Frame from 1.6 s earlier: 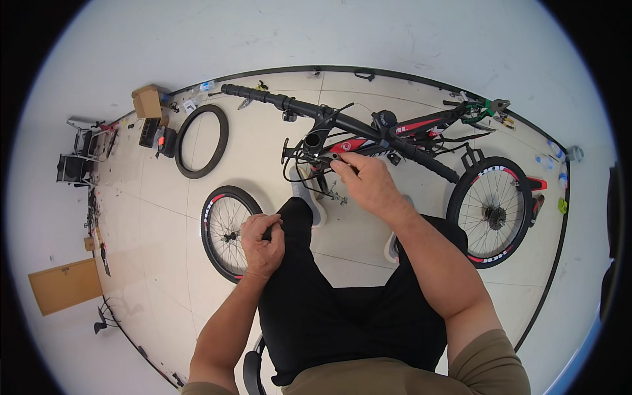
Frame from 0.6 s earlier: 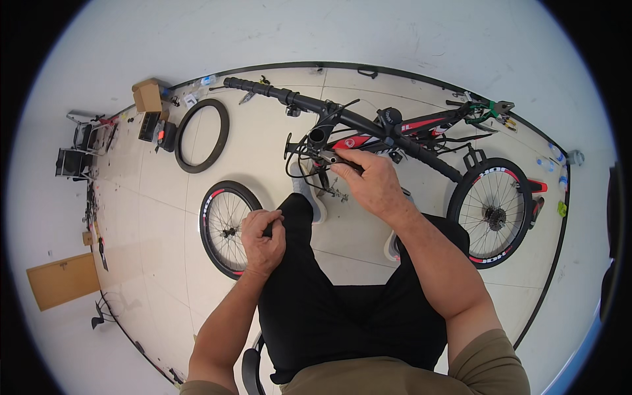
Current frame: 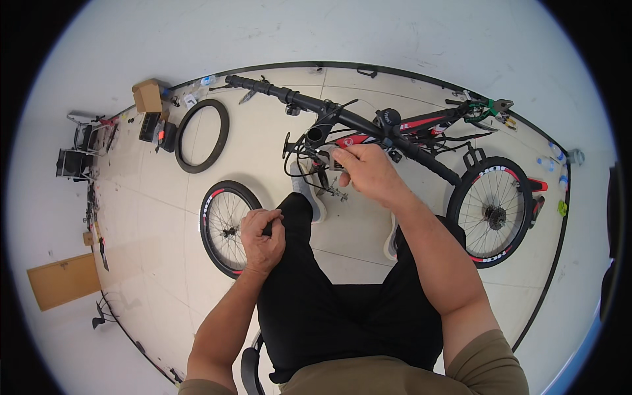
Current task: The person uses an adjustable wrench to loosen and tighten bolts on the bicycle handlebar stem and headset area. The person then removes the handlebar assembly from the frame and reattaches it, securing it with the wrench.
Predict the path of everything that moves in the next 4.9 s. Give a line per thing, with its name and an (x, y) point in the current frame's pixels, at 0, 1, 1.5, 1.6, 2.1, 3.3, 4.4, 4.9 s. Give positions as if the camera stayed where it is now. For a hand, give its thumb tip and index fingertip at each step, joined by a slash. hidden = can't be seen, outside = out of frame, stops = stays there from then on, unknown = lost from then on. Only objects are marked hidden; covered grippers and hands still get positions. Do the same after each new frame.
adjustable wrench: (341, 162) (347, 163) (347, 164) (346, 164) (346, 165) (345, 167) (352, 175) (351, 164)
right hand: (338, 151)/(343, 169) (336, 164)/(339, 160) (334, 166)/(338, 158) (334, 166)/(337, 158) (340, 167)/(342, 161) (336, 168)/(340, 155) (346, 151)/(342, 170) (338, 161)/(341, 158)

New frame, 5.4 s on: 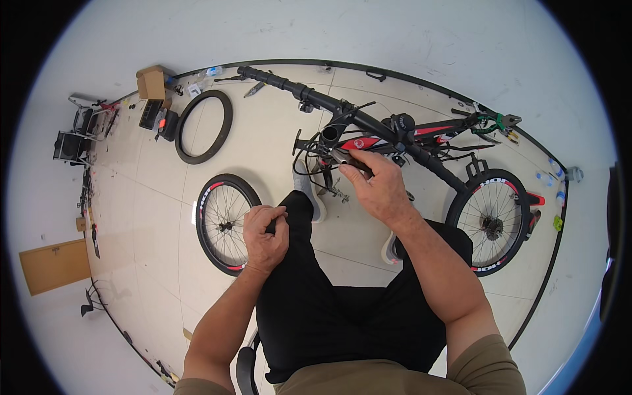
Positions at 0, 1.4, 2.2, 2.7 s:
adjustable wrench: (358, 166) (359, 168) (363, 183) (356, 192)
right hand: (345, 167)/(352, 154) (345, 171)/(352, 154) (344, 168)/(341, 177) (340, 175)/(337, 183)

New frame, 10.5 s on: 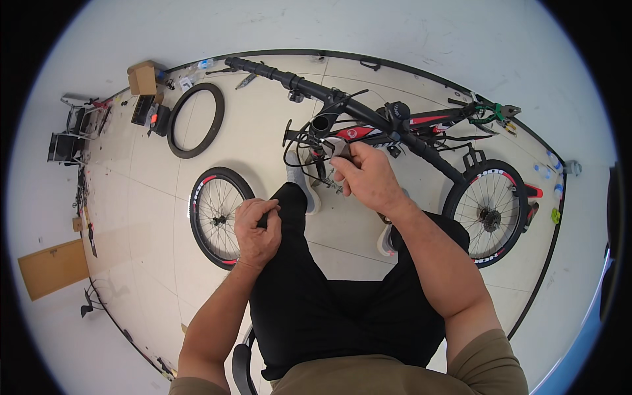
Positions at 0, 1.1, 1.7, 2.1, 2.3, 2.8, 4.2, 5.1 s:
right hand: (337, 161)/(338, 164) (334, 160)/(337, 163) (336, 161)/(340, 165) (335, 159)/(339, 164) (334, 158)/(334, 161) (340, 158)/(338, 153) (344, 160)/(344, 141) (340, 166)/(343, 143)

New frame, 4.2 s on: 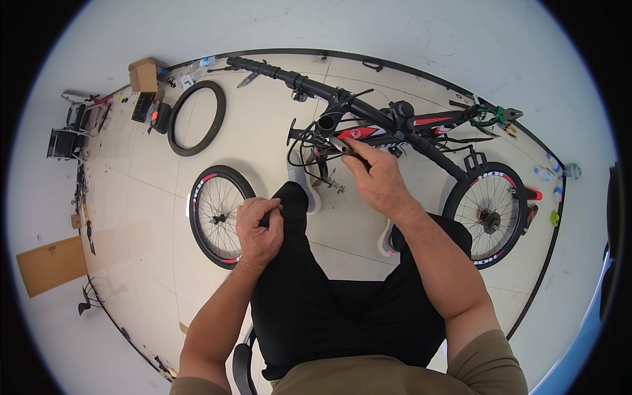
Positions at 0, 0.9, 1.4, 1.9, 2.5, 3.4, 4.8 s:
adjustable wrench: (358, 158) (357, 162) (357, 161) (357, 159) (356, 154) (385, 245) (363, 254)
right hand: (347, 159)/(347, 141) (343, 166)/(346, 143) (342, 165)/(347, 145) (342, 162)/(344, 150) (342, 157)/(344, 143) (385, 221)/(376, 223) (362, 242)/(358, 241)

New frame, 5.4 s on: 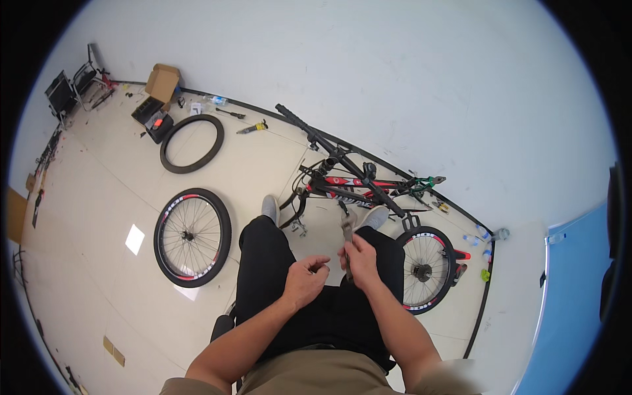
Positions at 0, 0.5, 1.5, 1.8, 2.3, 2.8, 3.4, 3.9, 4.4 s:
adjustable wrench: (349, 245) (351, 205) (346, 199) stops
left hand: (325, 270)/(328, 261) (332, 296)/(334, 288) (297, 225)/(298, 220) stops
right hand: (346, 245)/(341, 247) (350, 217)/(347, 212) (346, 206)/(345, 199) (349, 205)/(348, 195) (351, 205)/(350, 195) (354, 204)/(353, 194) (351, 204)/(350, 195) stops

